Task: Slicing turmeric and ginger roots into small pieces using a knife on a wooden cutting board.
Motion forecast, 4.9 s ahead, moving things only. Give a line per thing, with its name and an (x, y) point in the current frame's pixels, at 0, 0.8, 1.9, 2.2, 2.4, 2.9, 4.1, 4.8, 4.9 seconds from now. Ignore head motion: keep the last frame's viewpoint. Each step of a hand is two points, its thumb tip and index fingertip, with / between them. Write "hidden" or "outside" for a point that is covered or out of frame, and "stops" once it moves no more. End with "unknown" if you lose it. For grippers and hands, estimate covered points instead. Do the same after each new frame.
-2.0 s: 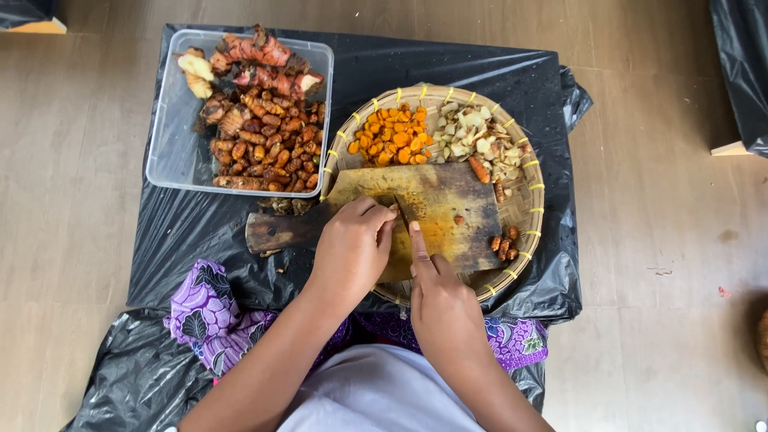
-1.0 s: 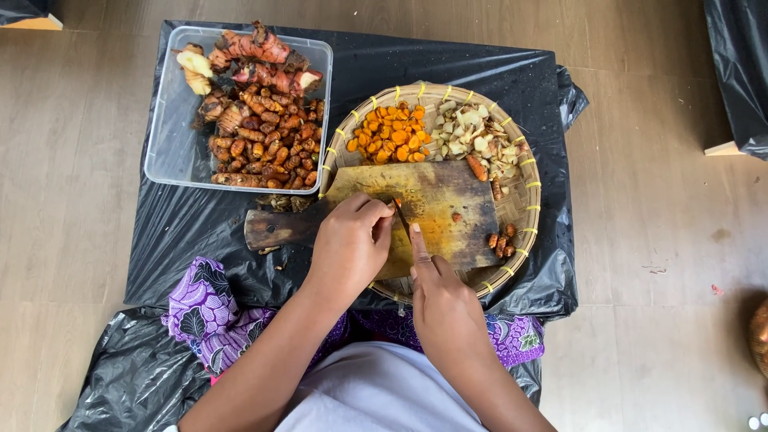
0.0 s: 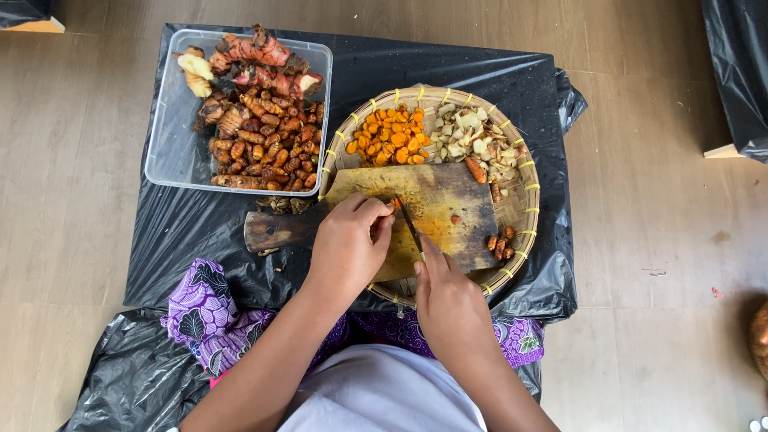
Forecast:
right hand: (422, 272)/(427, 238) (413, 274)/(417, 236) (408, 258)/(407, 226) (418, 282)/(423, 245) (416, 280)/(421, 244) (425, 282)/(427, 244) (421, 277)/(423, 244) (412, 259)/(415, 224) (412, 262)/(415, 225)

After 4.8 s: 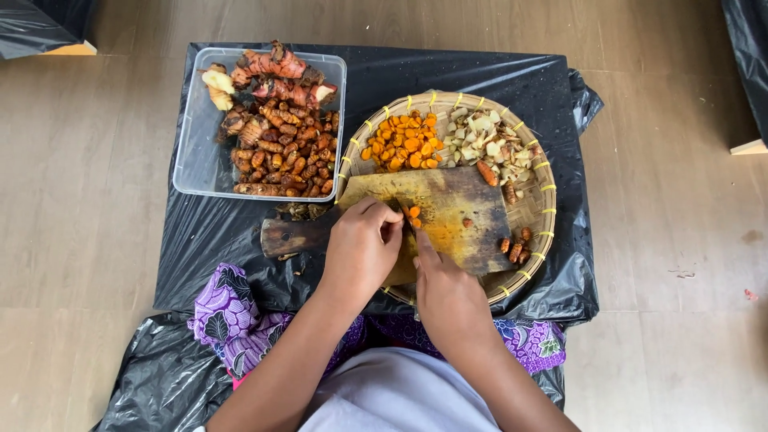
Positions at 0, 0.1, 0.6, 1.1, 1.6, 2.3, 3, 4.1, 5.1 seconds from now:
small dark-bladed knife: (412, 227) (413, 227) (412, 235) (407, 225) (423, 253) (513, 195) (493, 199) (408, 233) (407, 232)
long orange turmeric root: (487, 173) (487, 173) (487, 173) (487, 173) (487, 173) (487, 173) (464, 182) (393, 225) (393, 227)
left hand: (392, 228)/(393, 228) (393, 227)/(393, 226) (390, 226)/(390, 228) (396, 223)/(393, 225) (389, 215)/(405, 206) (470, 196)/(475, 191) (457, 185)/(461, 183) (386, 248)/(396, 230) (388, 248)/(396, 232)
right hand: (423, 267)/(426, 232) (424, 269)/(426, 233) (428, 283)/(429, 244) (420, 265)/(417, 237) (457, 278)/(440, 263) (517, 225)/(521, 213) (491, 236)/(494, 228) (429, 291)/(421, 246) (429, 295)/(423, 251)

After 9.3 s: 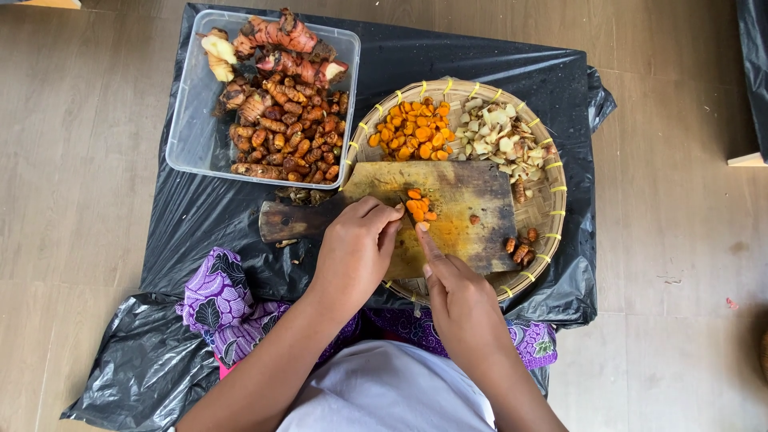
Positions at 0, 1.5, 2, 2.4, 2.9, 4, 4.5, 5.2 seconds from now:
right hand: (434, 280)/(420, 228) (422, 263)/(411, 219) (438, 292)/(426, 240) (433, 283)/(418, 231) (427, 274)/(415, 228) (421, 266)/(413, 220) (438, 299)/(426, 249) (421, 274)/(412, 229)

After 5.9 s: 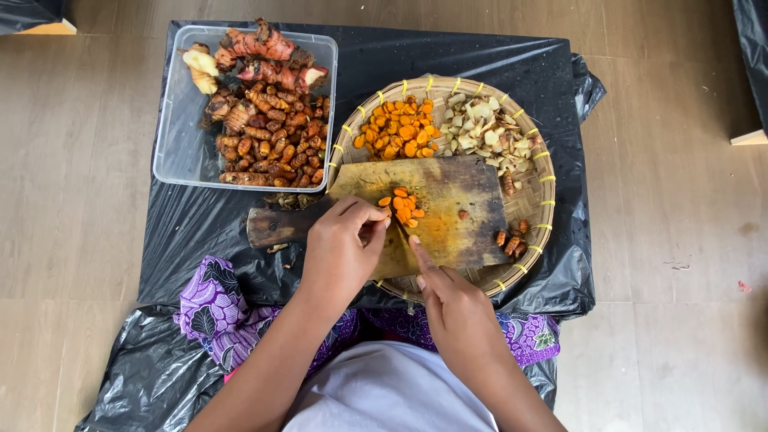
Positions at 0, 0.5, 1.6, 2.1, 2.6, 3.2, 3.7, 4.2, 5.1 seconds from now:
small dark-bladed knife: (403, 230) (399, 225) (407, 217) (400, 224) (393, 212) (400, 226) (400, 228) (395, 218) (398, 226)
right hand: (430, 293)/(413, 240) (418, 286)/(408, 239) (424, 275)/(416, 230) (421, 285)/(410, 235) (412, 270)/(402, 227) (425, 291)/(411, 238) (424, 292)/(410, 239) (416, 275)/(404, 225) (417, 289)/(411, 237)

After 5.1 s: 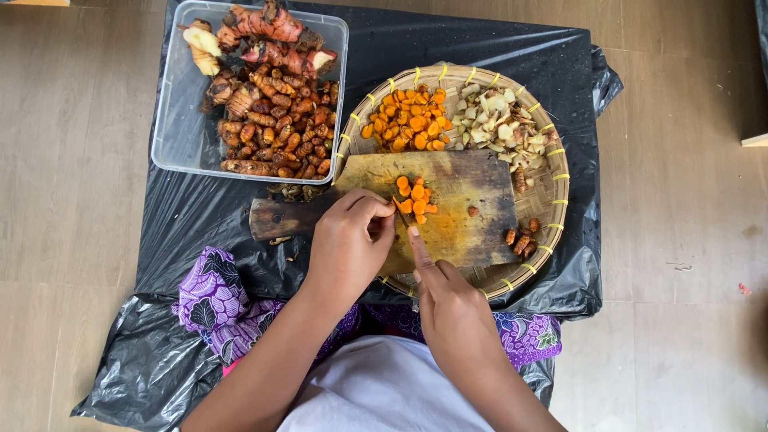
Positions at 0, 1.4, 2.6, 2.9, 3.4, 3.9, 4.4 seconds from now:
small dark-bladed knife: (404, 220) (398, 209) (403, 227) (409, 228) (403, 224) (410, 237) (417, 233)
left hand: (384, 222)/(386, 218) (385, 225)/(385, 222) (383, 226)/(382, 227) (383, 226)/(382, 227) (383, 227)/(380, 230) (383, 222)/(390, 207) (378, 232)/(412, 203)
right hand: (422, 284)/(417, 231) (418, 272)/(407, 220) (425, 289)/(414, 238) (433, 291)/(420, 238) (421, 281)/(412, 231) (440, 294)/(421, 249) (444, 292)/(430, 248)

